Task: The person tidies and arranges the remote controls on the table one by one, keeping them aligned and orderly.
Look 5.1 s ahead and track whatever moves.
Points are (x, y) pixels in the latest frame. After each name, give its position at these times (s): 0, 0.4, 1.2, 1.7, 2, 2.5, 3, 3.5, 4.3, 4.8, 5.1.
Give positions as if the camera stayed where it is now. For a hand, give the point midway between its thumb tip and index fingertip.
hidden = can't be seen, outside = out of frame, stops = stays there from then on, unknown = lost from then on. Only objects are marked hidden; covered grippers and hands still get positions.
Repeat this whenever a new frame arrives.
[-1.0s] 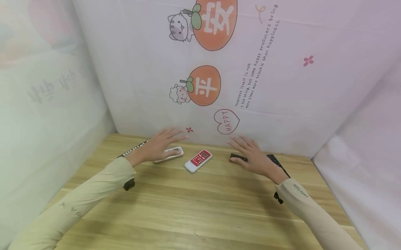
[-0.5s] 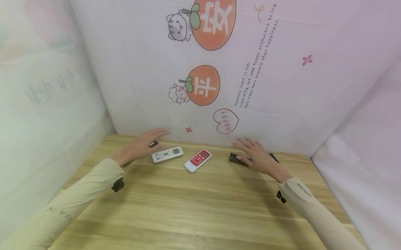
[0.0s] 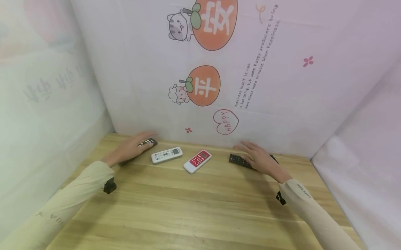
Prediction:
long black remote control: (246, 162) (246, 162) (245, 162) (246, 164) (247, 165) (247, 170) (246, 172) (242, 172) (231, 183) (229, 189) (228, 192)
left hand: (158, 138) (148, 140) (140, 146) stops
right hand: (242, 152) (246, 153) (248, 159) (249, 161) (249, 160) (252, 164) (250, 166) (248, 166) (236, 176) (234, 182) (232, 185)

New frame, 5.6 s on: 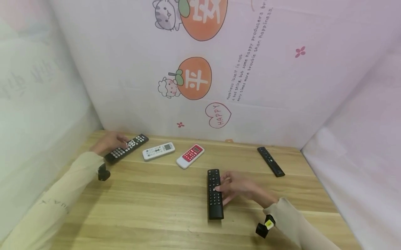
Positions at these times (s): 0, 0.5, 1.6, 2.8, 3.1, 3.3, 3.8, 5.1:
long black remote control: (215, 193) (213, 197) (209, 203) stops
right hand: (221, 186) (220, 190) (217, 198) (228, 188) (238, 177) (243, 171) (257, 160) (272, 144)

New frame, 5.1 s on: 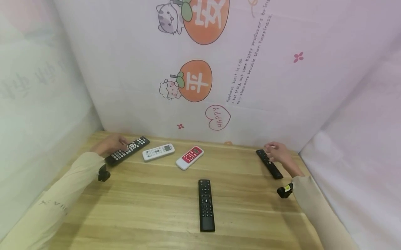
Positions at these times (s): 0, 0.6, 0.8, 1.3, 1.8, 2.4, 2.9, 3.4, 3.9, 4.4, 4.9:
slim black remote control with logo: (269, 164) (269, 164) (269, 164) (269, 164) (267, 164) (262, 165) (261, 165) (259, 165) (253, 165) (247, 166) (239, 172)
right hand: (270, 147) (274, 147) (273, 149) (272, 157) (272, 159) (269, 160) (269, 160) (267, 160) (262, 160) (254, 162) (246, 167)

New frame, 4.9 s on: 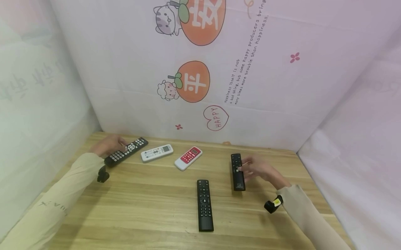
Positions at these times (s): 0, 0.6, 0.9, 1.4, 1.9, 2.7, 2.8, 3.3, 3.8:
slim black remote control with logo: (237, 172) (231, 178) (227, 185) (222, 197) (221, 202) stops
right hand: (244, 167) (236, 173) (232, 181) (228, 191) (228, 197) (228, 199) (228, 199) (228, 196) (228, 191)

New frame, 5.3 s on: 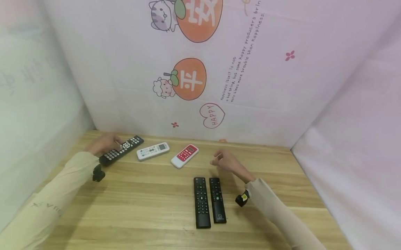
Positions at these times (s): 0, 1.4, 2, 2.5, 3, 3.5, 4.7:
red and white remote control: (185, 156) (185, 156) (185, 156) (191, 152) (199, 145) (207, 150) (229, 171)
right hand: (217, 159) (198, 153) (198, 156) (199, 148) (209, 139) (217, 142) (235, 158)

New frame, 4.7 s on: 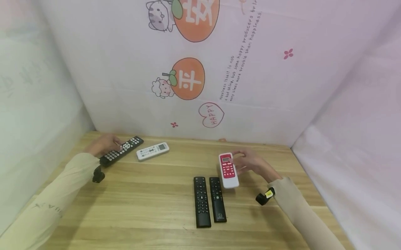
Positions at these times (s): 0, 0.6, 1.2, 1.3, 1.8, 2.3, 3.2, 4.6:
red and white remote control: (229, 170) (235, 183) (234, 193) (235, 192) (233, 195) stops
left hand: (125, 147) (124, 147) (125, 147) (125, 147) (125, 147) (125, 146) (126, 146) (134, 140)
right hand: (235, 157) (240, 170) (239, 178) (239, 179) (238, 183) stops

